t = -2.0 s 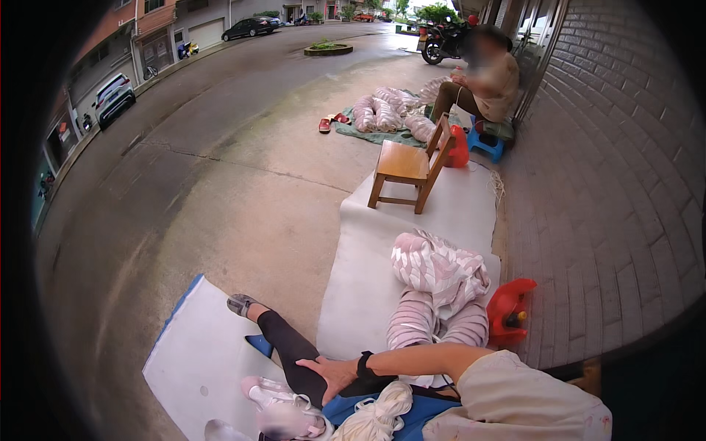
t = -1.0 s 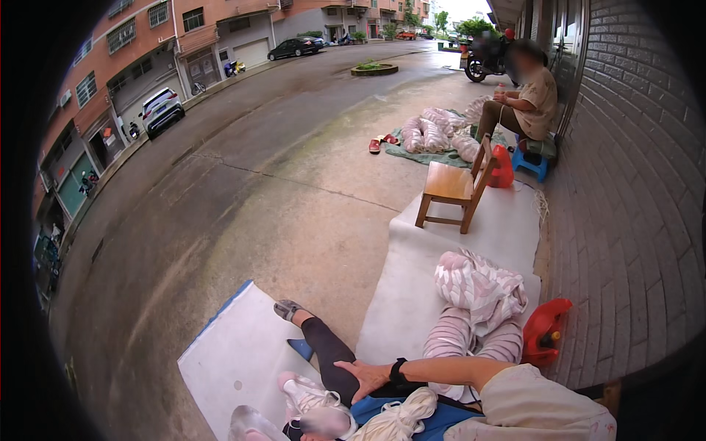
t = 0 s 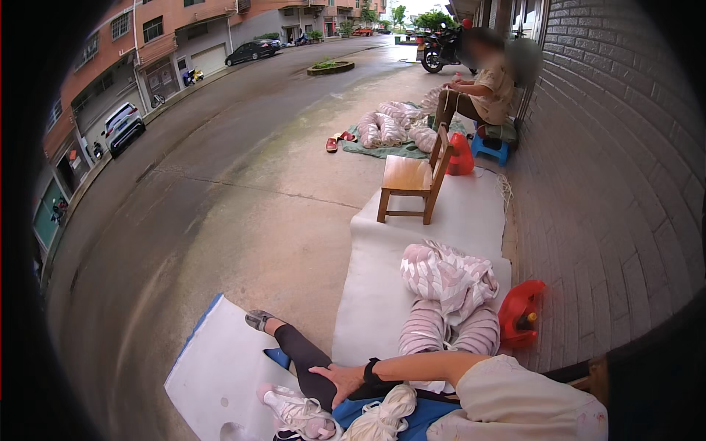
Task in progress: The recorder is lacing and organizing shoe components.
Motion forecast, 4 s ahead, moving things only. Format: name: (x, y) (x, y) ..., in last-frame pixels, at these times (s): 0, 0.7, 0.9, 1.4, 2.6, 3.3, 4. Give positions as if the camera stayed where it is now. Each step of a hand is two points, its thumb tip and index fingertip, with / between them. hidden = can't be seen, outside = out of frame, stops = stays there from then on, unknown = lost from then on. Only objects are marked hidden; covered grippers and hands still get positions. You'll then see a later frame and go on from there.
laced pink and white shoe upper: (298, 413) (298, 413) (298, 413) (298, 412) (286, 434) outside outside
left hand: outside outside outside (325, 438)/(320, 437) (252, 439)/(263, 431) outside (277, 400)/(264, 405)
right hand: (337, 406)/(309, 366) (332, 377)/(313, 354) (301, 384)/(300, 378) (278, 395)/(288, 381) (294, 405)/(300, 412) (335, 438)/(331, 429) (338, 440)/(333, 436)

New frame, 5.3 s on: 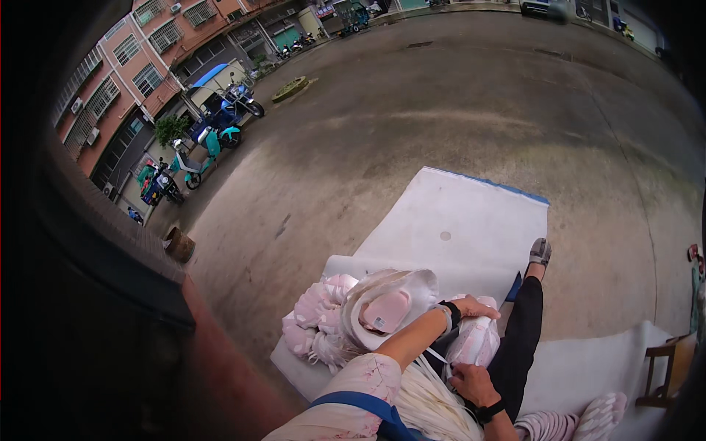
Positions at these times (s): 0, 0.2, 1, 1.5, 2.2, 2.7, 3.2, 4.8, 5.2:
unlaced pink and white shoe upper: (474, 340) (480, 337) (490, 331) (482, 335) (483, 329) (486, 330) (487, 332) (484, 344) (484, 344)
left hand: (498, 317)/(475, 309) (499, 317)/(485, 314) (485, 344)/(480, 315) (452, 362)/(464, 341) (463, 360)/(475, 348) (473, 361)/(481, 356) (465, 369)/(480, 360) (481, 432)/(497, 419) outside/(492, 431)
right hand: (453, 378)/(457, 374) (457, 378)/(459, 373) (463, 380)/(465, 378) (478, 373)/(490, 369) (484, 363)/(491, 362) (488, 364)/(494, 363) (486, 368)/(493, 367) outside outside

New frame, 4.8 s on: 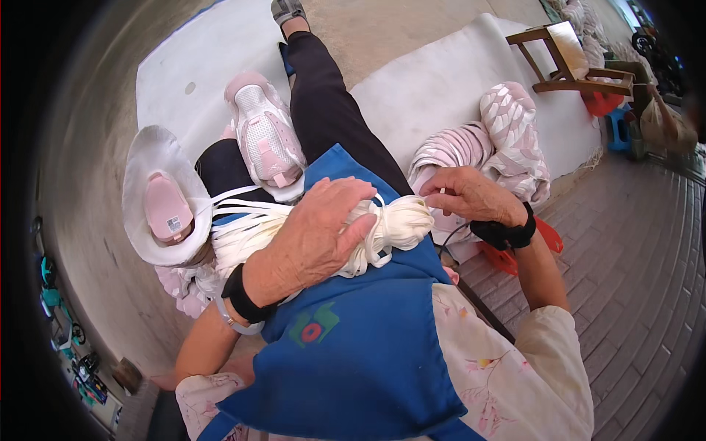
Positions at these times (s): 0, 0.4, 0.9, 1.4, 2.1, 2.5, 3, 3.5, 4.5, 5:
single white shoelace: (428, 198) (425, 204) (416, 203) (414, 207) (410, 198) (469, 146) (538, 175) (527, 184) (301, 116) (291, 124)
left hand: (369, 224)/(370, 191) (382, 252)/(387, 206) (382, 257)/(396, 216) (379, 251)/(393, 208) (378, 249)/(389, 204) (379, 241)/(389, 196) (372, 243)/(374, 196) (401, 242)/(403, 202) (272, 181)/(300, 183) (286, 162)/(303, 108)
right hand: (434, 200)/(432, 200) (431, 207)/(425, 206) (428, 207)/(418, 203) (419, 213)/(414, 204) (416, 204)/(411, 194) (501, 132)/(502, 124) (640, 171)/(641, 168) (602, 116)/(602, 112) (321, 89)/(302, 89) (266, 126)/(268, 131)

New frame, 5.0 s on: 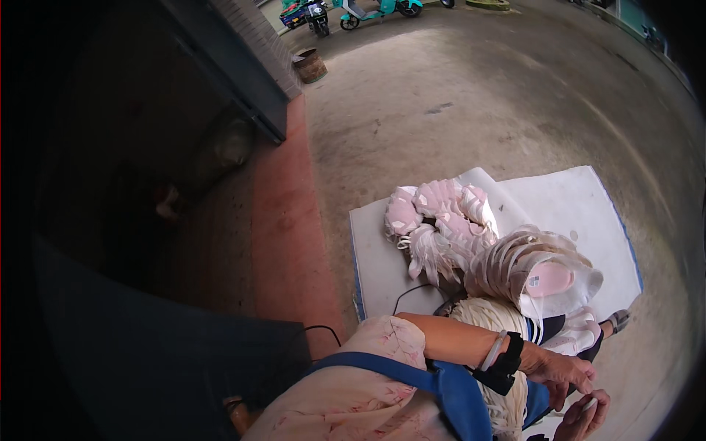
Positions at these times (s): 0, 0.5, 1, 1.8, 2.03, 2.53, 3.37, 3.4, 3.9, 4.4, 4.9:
single white shoelace: (588, 399) (570, 386) (580, 357) (563, 291) (552, 284) (528, 296) (557, 358) (559, 359) (560, 352) stops
left hand: (578, 402)/(582, 389) (597, 373)/(581, 393) (585, 316)/(583, 316) (524, 219)/(528, 222) (467, 193)/(478, 203) (379, 148)/(383, 150) (546, 286)/(557, 282) (543, 293)/(553, 291) (512, 329)/(525, 327) (520, 308)/(532, 307) (524, 312)/(525, 310)
right hand: (596, 397)/(590, 392) (577, 392)/(578, 373) (575, 428)/(571, 429) (614, 409)/(610, 407) (619, 395)/(619, 388) (622, 416)/(616, 419) (597, 390)/(593, 386) (596, 388)/(593, 385) (569, 390)/(571, 383) (559, 405)/(569, 397) (568, 408)/(567, 405)

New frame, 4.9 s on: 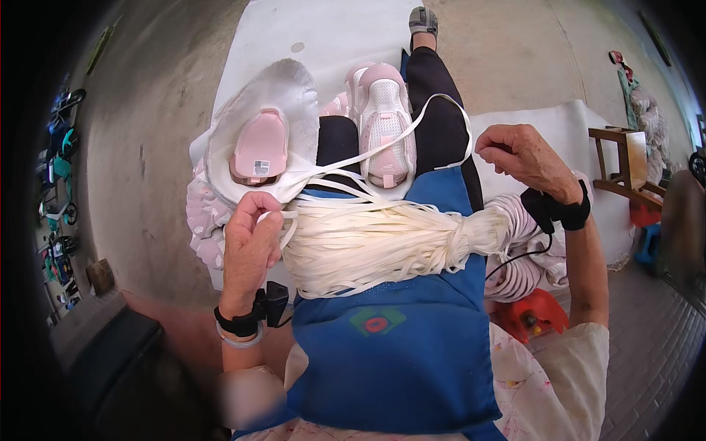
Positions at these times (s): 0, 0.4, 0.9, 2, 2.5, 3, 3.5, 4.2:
single white shoelace: (370, 153) (363, 153) (352, 158) (350, 154) (385, 171) (395, 168) stops
left hand: (273, 213)/(273, 209) (281, 235)/(277, 231) (314, 254)/(317, 240) (181, 209)/(207, 202) (307, 139)/(327, 126) (372, 122)/(366, 113) (377, 118)/(373, 114) (374, 116)/(371, 111)
right hand: (484, 153)/(480, 150) (456, 177)/(457, 167) (448, 168)/(447, 172) (493, 167)/(481, 175) (466, 114)/(458, 110) (400, 117)/(402, 114) (397, 118)/(401, 113) (399, 119)/(395, 108)

